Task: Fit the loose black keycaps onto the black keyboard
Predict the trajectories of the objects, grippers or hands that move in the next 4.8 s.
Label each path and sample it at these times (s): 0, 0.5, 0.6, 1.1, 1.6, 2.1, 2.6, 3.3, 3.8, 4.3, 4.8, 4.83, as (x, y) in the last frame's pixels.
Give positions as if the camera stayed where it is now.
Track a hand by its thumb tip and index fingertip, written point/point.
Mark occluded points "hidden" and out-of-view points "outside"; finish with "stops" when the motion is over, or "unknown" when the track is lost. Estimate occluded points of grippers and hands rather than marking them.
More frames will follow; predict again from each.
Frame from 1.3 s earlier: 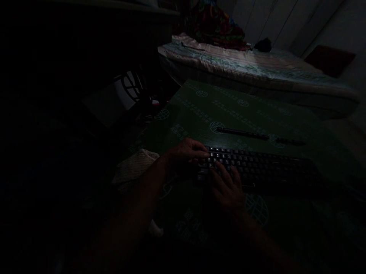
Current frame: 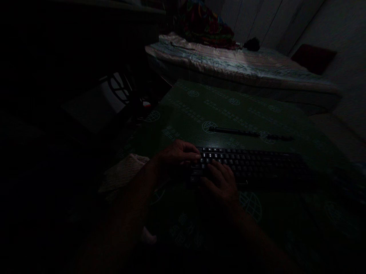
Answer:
left hand: (202, 158)/(200, 158) (201, 158)/(199, 158) (201, 158)/(199, 158) (199, 153)/(197, 152) (196, 149)/(195, 149) (194, 147)/(191, 148) (197, 152)/(193, 150) stops
right hand: (202, 185)/(202, 180) (202, 185)/(202, 180) (206, 185)/(206, 179) (206, 192)/(203, 183) (207, 191)/(203, 182) (206, 193)/(203, 182) (207, 191)/(205, 181) stops

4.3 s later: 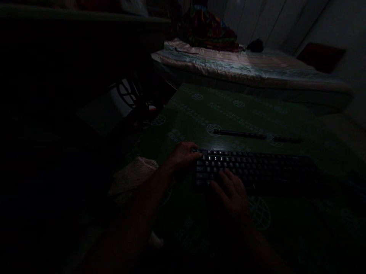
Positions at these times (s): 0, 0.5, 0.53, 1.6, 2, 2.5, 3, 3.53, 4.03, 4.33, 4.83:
right hand: (215, 193)/(212, 185) (214, 194)/(212, 185) (215, 194)/(212, 185) (215, 194)/(212, 185) (215, 193)/(212, 184) (215, 192)/(212, 184) (215, 191)/(211, 182) (214, 190)/(211, 181) (213, 186)/(211, 178) stops

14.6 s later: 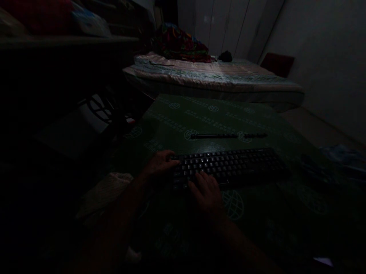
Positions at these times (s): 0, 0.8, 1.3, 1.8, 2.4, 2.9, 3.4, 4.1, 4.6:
black keycap: (193, 136) (193, 136) (193, 136) (193, 136) (193, 136) (193, 136) (195, 134) (193, 140) (186, 161)
left hand: (179, 161)/(177, 157) (179, 162)/(177, 158) (179, 162)/(177, 158) (179, 162)/(178, 158) (178, 163)/(178, 159) (178, 165)/(178, 162) (178, 166)/(178, 163) (177, 163)/(178, 160) (188, 171)/(191, 170)
right hand: (192, 193)/(190, 184) (193, 194)/(190, 186) (194, 195)/(191, 187) (195, 195)/(191, 187) (199, 185)/(195, 179) (199, 143)/(197, 142) (196, 137)/(196, 138) (195, 151)/(193, 150) (190, 171)/(185, 166)

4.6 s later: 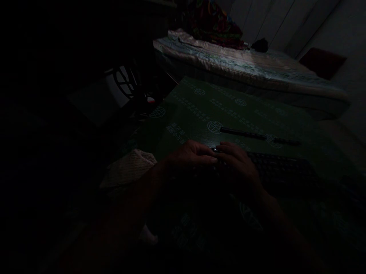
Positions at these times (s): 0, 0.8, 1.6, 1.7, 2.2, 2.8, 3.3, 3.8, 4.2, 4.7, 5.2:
black keycap: (216, 151) (220, 162) (219, 162) (219, 162) hidden hidden hidden hidden hidden hidden hidden
left hand: (218, 163)/(218, 162) (218, 167)/(219, 166) (217, 161)/(215, 157) (216, 160)/(215, 158) (215, 160)/(215, 157) (214, 159)/(214, 157) (215, 159)/(214, 157) (213, 166)/(214, 164) (217, 180)/(217, 175) (214, 183)/(217, 178) (215, 182)/(217, 178)
right hand: (220, 163)/(213, 157) (224, 177)/(219, 171) (222, 183)/(218, 179) (221, 183)/(218, 180) (223, 187)/(218, 181) (221, 186)/(216, 181) (222, 188)/(216, 183) (221, 186)/(217, 184) (222, 186)/(217, 184) (221, 186)/(219, 182) (221, 184)/(219, 180)

